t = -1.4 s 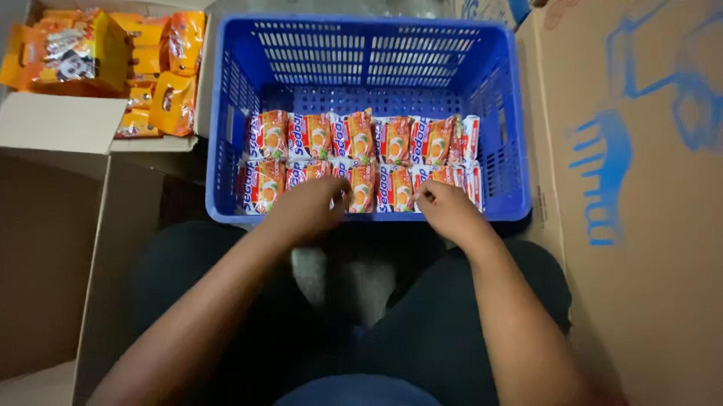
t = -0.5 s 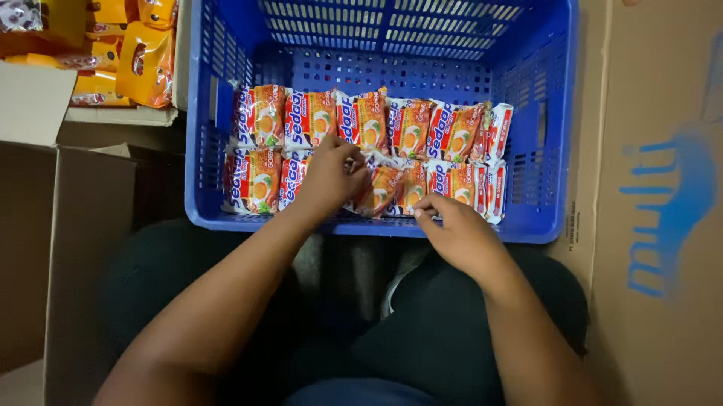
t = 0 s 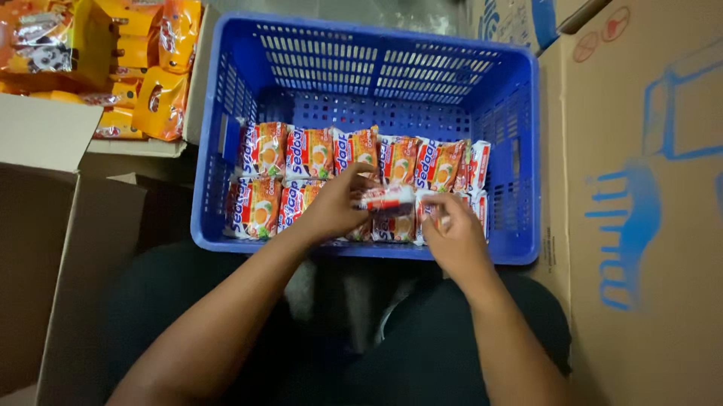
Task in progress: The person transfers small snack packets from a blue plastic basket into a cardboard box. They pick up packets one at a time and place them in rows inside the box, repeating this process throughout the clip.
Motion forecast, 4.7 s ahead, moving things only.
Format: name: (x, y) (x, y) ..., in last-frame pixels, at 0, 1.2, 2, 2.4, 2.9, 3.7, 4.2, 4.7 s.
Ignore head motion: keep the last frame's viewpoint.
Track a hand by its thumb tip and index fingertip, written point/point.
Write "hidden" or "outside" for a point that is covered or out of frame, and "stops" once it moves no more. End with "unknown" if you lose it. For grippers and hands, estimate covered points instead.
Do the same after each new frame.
orange and white Sedaap noodle packet: (386, 200) (131, 299) outside outside outside stops
left hand: (368, 215)/(378, 170) outside outside outside outside outside outside outside
right hand: (425, 218)/(421, 202) (197, 291)/(170, 212) (22, 347)/outside (54, 389)/(34, 388) (56, 390)/(41, 378) (26, 385)/(31, 360) outside (241, 312)/(229, 302)

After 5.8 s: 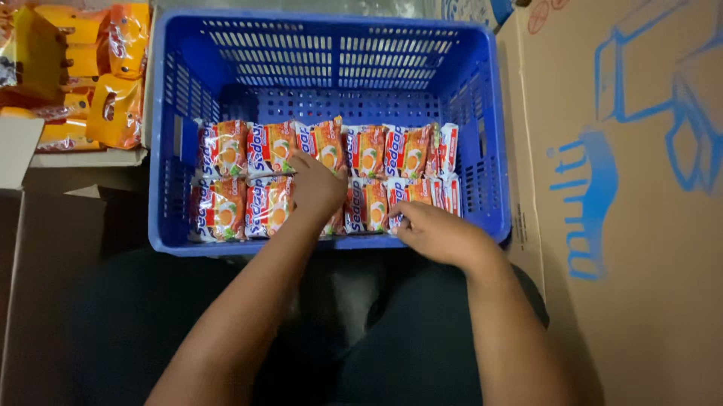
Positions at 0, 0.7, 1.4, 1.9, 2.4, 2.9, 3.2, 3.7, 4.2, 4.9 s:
orange and white Sedaap noodle packet: (320, 143) (360, 155) (374, 174) (331, 235) (97, 276) outside (93, 352) (78, 356) (60, 379) (21, 374)
left hand: (348, 172)/(298, 157) (346, 181)/(336, 174) (364, 196)/(359, 147) (211, 325)/(216, 287) outside outside outside outside outside outside
right hand: (399, 229)/(394, 216) (393, 226)/(386, 212) (387, 203)/(380, 159) (346, 267)/(324, 240) (26, 352)/outside outside (80, 352)/(55, 364) (70, 351)/(56, 356) (70, 371)/(64, 360) (8, 399)/(17, 384)

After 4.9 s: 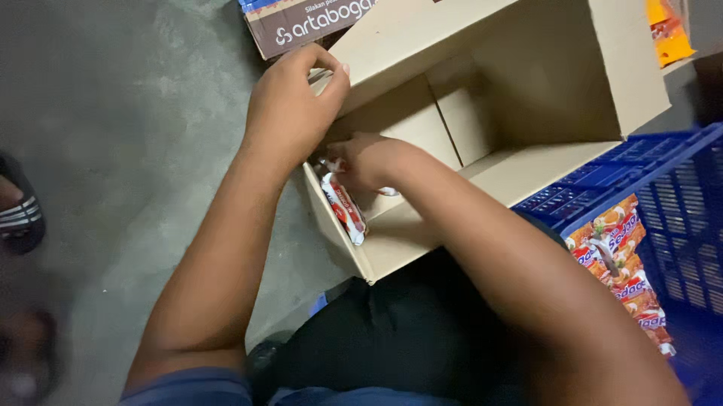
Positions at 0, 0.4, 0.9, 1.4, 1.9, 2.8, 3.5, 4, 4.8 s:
orange and white Sedaap noodle packet: (343, 208) (343, 208) (348, 216) (364, 195) (395, 200) (366, 224) (366, 224) (375, 210) (378, 218)
orange and white Sedaap noodle packet: (382, 187) (358, 171) (418, 177) (418, 177) (418, 177) (341, 168) (333, 185) (337, 183) (351, 216)
right hand: (336, 178)/(328, 161) (353, 180)/(367, 167) (328, 186)/(312, 167) (362, 217)/(353, 170) (422, 214)/(403, 181) (345, 201)/(364, 182) (367, 201)/(364, 201) (383, 207)/(372, 196) (350, 197)/(335, 189)

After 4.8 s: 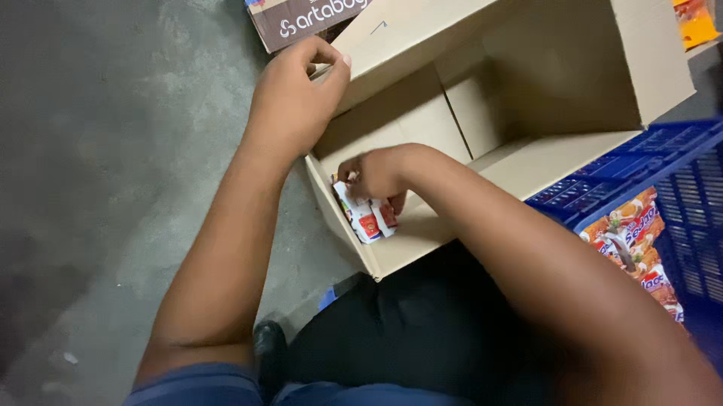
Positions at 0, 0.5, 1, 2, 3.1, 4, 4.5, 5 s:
orange and white Sedaap noodle packet: hidden hidden hidden hidden (643, 232) outside outside (412, 162)
left hand: (342, 60)/(343, 74) (344, 61)/(341, 77) (342, 63)/(340, 75) (343, 79)/(343, 68) (628, 249)/(635, 229) (709, 300)/outside (356, 184)/(361, 154) (317, 158)/(327, 113)
right hand: (355, 193)/(340, 185) (373, 215)/(337, 178) (377, 217)/(333, 178) (683, 367)/(675, 354) (650, 256)/(656, 246) outside outside (414, 179)/(416, 145)

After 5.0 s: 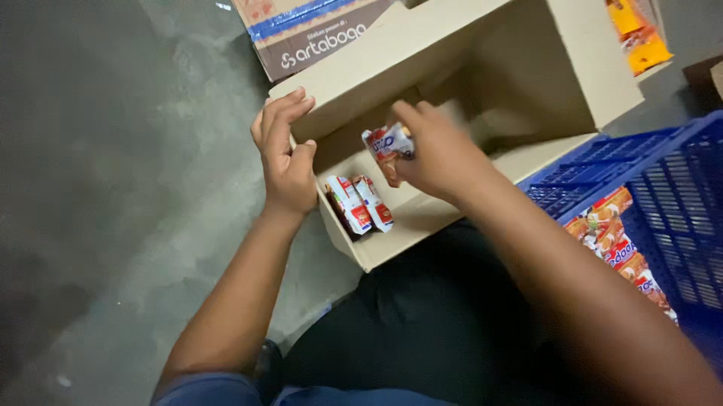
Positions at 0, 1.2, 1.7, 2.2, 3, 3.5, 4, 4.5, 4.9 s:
orange and white Sedaap noodle packet: (390, 150) (390, 209) (394, 213) (390, 204) (396, 187) stops
orange and white Sedaap noodle packet: (587, 272) (587, 272) (587, 272) (587, 272) (587, 272) (587, 272) (587, 272) (587, 272) (601, 279)
left hand: (306, 149)/(314, 107) (311, 154)/(317, 110) (314, 154)/(317, 110) (315, 153)/(318, 110) (315, 157)/(319, 114) (326, 145)/(326, 114) (681, 347)/(678, 335) (565, 249)/(561, 242) (590, 269)/(592, 274)
right hand: (394, 167)/(394, 137) (345, 180)/(340, 180) (346, 187)/(330, 192) (353, 159)/(356, 178) (341, 158)/(343, 161) (567, 296)/(552, 283) outside/(654, 394) (620, 296)/(604, 288) (611, 286)/(616, 275)

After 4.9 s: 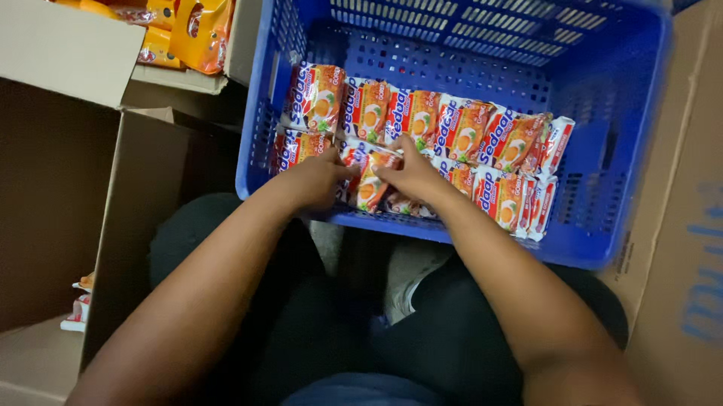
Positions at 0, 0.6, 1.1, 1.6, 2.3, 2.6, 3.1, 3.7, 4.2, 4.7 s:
orange and white Sedaap noodle packet: (367, 175) (409, 164) (195, 320) (167, 218) (302, 225) (335, 232) (116, 282) stops
orange and white Sedaap noodle packet: (298, 150) (298, 150) (298, 150) (298, 150) (298, 150) (298, 150) (298, 150) (298, 150) (298, 150) (330, 185)
left hand: (335, 184)/(355, 179) (295, 164)/(307, 145) outside outside (52, 212)/(48, 184) (134, 192)/(138, 163) (64, 217)/(65, 198) outside (342, 166)/(339, 160) (314, 167)/(306, 156)
right hand: (374, 176)/(385, 155) (431, 165)/(427, 121) (259, 301)/(256, 220) (157, 253)/(141, 214) (266, 228)/(279, 205) (280, 239)/(282, 225) (250, 273)/(233, 255) (400, 308)/(391, 289) (449, 229)/(440, 224) (445, 213)/(437, 211)

